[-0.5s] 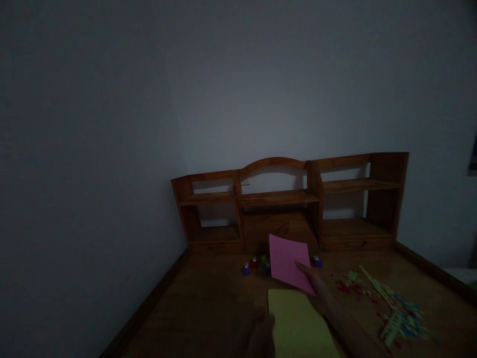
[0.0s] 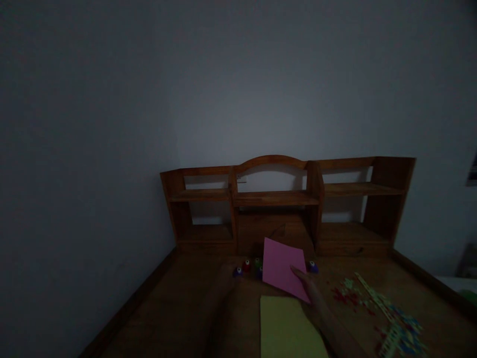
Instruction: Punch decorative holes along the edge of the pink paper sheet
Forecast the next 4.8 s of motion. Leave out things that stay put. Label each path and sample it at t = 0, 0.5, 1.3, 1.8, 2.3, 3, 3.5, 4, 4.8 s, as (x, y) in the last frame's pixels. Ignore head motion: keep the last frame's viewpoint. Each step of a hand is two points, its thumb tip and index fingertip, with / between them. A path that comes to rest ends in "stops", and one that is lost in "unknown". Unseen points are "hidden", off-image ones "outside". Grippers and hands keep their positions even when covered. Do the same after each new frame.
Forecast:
pink paper sheet: (285, 268) (280, 273) (271, 282) (271, 282) (270, 283) (271, 285) (271, 285) (271, 290) (273, 293)
purple craft punch: (238, 272) (240, 258) (243, 259) (244, 260) (245, 261) (244, 263) (244, 262) (248, 266) (248, 266)
left hand: (243, 280)/(241, 274) (246, 258)/(246, 251) (242, 260)/(246, 256) (242, 261)/(246, 256) (244, 262)/(248, 256) (247, 267)/(249, 256) (245, 264)/(250, 260) (248, 269)/(252, 264) (250, 275)/(251, 262)

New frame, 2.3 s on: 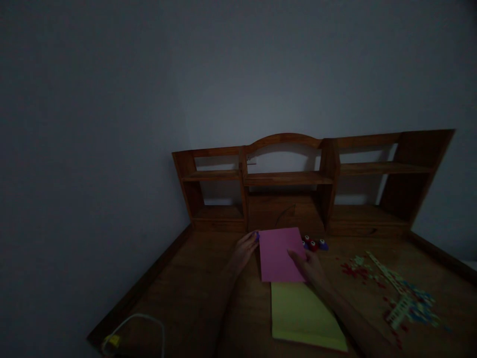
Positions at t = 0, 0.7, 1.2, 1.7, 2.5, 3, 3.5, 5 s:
pink paper sheet: (282, 255) (282, 257) (282, 256) (282, 260) (284, 263) (284, 263) (285, 264) hidden
left hand: (256, 236)/(259, 232) (258, 241)/(260, 232) (257, 238)/(261, 234) (260, 242)/(263, 238) (262, 247)/(262, 237) (261, 245)/(262, 236) stops

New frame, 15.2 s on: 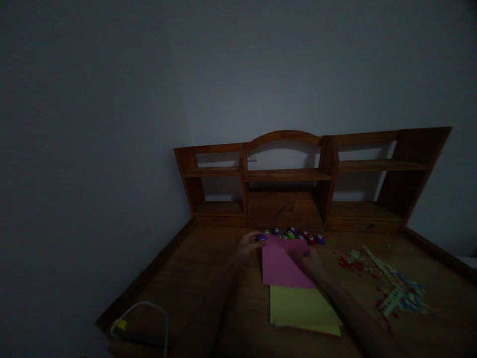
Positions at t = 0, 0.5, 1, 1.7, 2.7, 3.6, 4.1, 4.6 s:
pink paper sheet: (286, 262) (286, 262) (286, 262) (286, 262) (287, 258) (307, 237) stops
purple craft punch: (262, 238) (262, 237) (262, 237) (261, 237) (247, 231) (250, 238) (252, 241) hidden
left hand: (266, 242)/(265, 234) (266, 242)/(265, 235) (266, 243)/(265, 235) (267, 242)/(266, 235) (245, 223)/(249, 226) unknown
right hand: (290, 249)/(292, 254) (290, 249)/(291, 254) (290, 250)/(291, 254) (289, 250)/(291, 255) (292, 248)/(293, 250) (306, 237)/(299, 235) stops

